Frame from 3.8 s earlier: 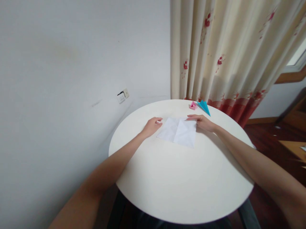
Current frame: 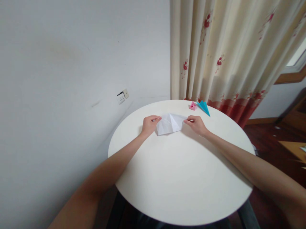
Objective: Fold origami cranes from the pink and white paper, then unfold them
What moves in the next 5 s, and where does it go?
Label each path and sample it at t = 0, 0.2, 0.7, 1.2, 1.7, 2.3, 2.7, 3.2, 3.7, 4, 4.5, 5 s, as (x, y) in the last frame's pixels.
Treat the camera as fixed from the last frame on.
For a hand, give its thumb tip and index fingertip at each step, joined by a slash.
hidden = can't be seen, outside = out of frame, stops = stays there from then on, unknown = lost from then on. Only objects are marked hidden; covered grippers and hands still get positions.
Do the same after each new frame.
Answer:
white origami paper: (171, 124) (170, 124) (177, 128) (176, 129) (175, 132) (174, 129) (173, 126) (172, 130) (172, 134) (172, 134) (172, 133) (174, 131)
left hand: (161, 118)/(162, 119) (162, 118)/(163, 119) (173, 126)/(173, 122) (173, 126)/(171, 119) (175, 128)/(170, 126) (173, 129)/(174, 128) (174, 129)/(174, 126) (170, 123)/(171, 125) (174, 126)/(173, 127) (174, 126)/(173, 126) (172, 125)/(171, 125) (169, 120)/(170, 123)
right hand: (184, 121)/(186, 124) (183, 123)/(185, 126) (180, 130)/(179, 130) (179, 127)/(180, 130) unknown

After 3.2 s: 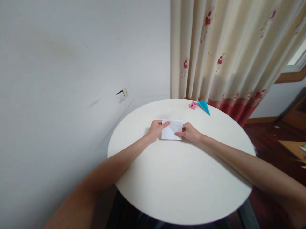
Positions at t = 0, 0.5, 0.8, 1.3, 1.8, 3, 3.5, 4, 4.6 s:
white origami paper: (172, 130) (172, 134) (172, 134) (171, 133) (174, 131) (175, 123) (177, 120) (176, 124) (173, 132)
left hand: (170, 123)/(171, 125) (174, 126)/(173, 127) (174, 126)/(172, 126) (172, 125)/(171, 125) (169, 120)/(170, 123) (175, 127)/(174, 129) (173, 128)/(171, 132) (171, 125)/(171, 124) (172, 128)/(173, 129)
right hand: (175, 134)/(177, 135) (177, 126)/(176, 128) (177, 124)/(177, 129) (179, 122)/(178, 126) (179, 122)/(181, 126) (175, 130)/(177, 133) (178, 126)/(180, 131) (178, 130)/(182, 134) (178, 128)/(181, 134)

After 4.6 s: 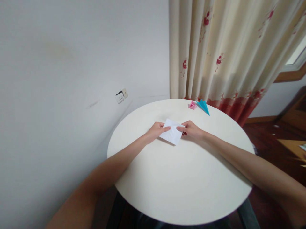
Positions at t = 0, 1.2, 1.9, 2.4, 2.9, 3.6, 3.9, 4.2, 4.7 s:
left hand: (172, 128)/(172, 129) (173, 129)/(173, 127) (173, 128)/(173, 129) (170, 124)/(171, 125) (170, 124)/(170, 124) (172, 124)/(172, 126) (170, 121)/(172, 125) (168, 118)/(172, 124) (169, 120)/(171, 123)
right hand: (178, 128)/(180, 134) (177, 124)/(180, 128) (176, 128)/(179, 130) (181, 120)/(181, 122) (180, 120)/(181, 123) (178, 125)/(178, 125) (179, 127)/(173, 123) (180, 128)/(171, 122) (179, 125)/(176, 114)

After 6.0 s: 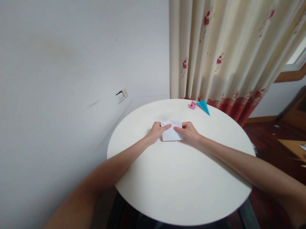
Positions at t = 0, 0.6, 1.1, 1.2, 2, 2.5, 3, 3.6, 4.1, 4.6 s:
left hand: (172, 125)/(172, 126) (163, 117)/(166, 119) (171, 125)/(171, 125) (171, 124)/(170, 124) (170, 123)/(170, 123) (170, 123)/(170, 123) (165, 118)/(167, 121) (170, 122)/(170, 125) (171, 124)/(171, 126) (165, 118)/(167, 121)
right hand: (175, 128)/(173, 130) (176, 128)/(175, 128) (176, 126)/(177, 131) (177, 124)/(179, 131) (179, 124)/(177, 127) (179, 122)/(178, 128) (176, 125)/(175, 129) (173, 136)/(173, 135) (174, 133)/(174, 132) (174, 134)/(174, 132)

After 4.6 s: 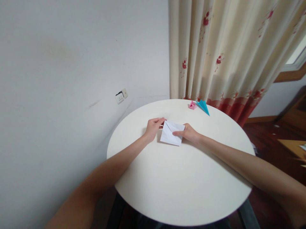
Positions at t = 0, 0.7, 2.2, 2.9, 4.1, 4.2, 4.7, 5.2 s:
white origami paper: (172, 133) (170, 130) (175, 126) (176, 125) (175, 130) stops
left hand: (165, 118)/(167, 121) (170, 125)/(170, 127) (170, 125)/(166, 122) (170, 124)/(165, 123) (170, 123)/(173, 121) (172, 126)/(174, 122) (172, 126)/(172, 126) (172, 130)/(170, 128)
right hand: (174, 134)/(173, 132) (173, 129)/(175, 133) (178, 124)/(177, 126) (179, 123)/(177, 124) (177, 125)/(176, 128) stops

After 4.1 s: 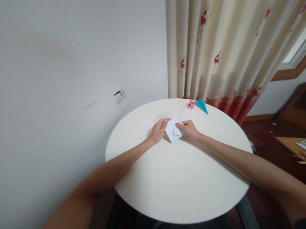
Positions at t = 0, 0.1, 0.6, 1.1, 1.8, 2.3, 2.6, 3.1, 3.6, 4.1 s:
left hand: (169, 123)/(172, 120) (171, 125)/(172, 122) (170, 125)/(171, 125) (170, 129)/(169, 128) (171, 126)/(172, 127) (168, 121)/(168, 124) (171, 124)/(170, 126) (166, 120)/(167, 124) (169, 123)/(171, 126) (171, 126)/(171, 126)
right hand: (176, 124)/(175, 127) (176, 124)/(175, 127) (176, 124)/(175, 127) (176, 124)/(175, 128) (173, 127)/(173, 131) (171, 130)/(170, 129) (172, 129)/(170, 129) (171, 135)/(168, 130) (171, 133)/(170, 129) (171, 132)/(171, 132)

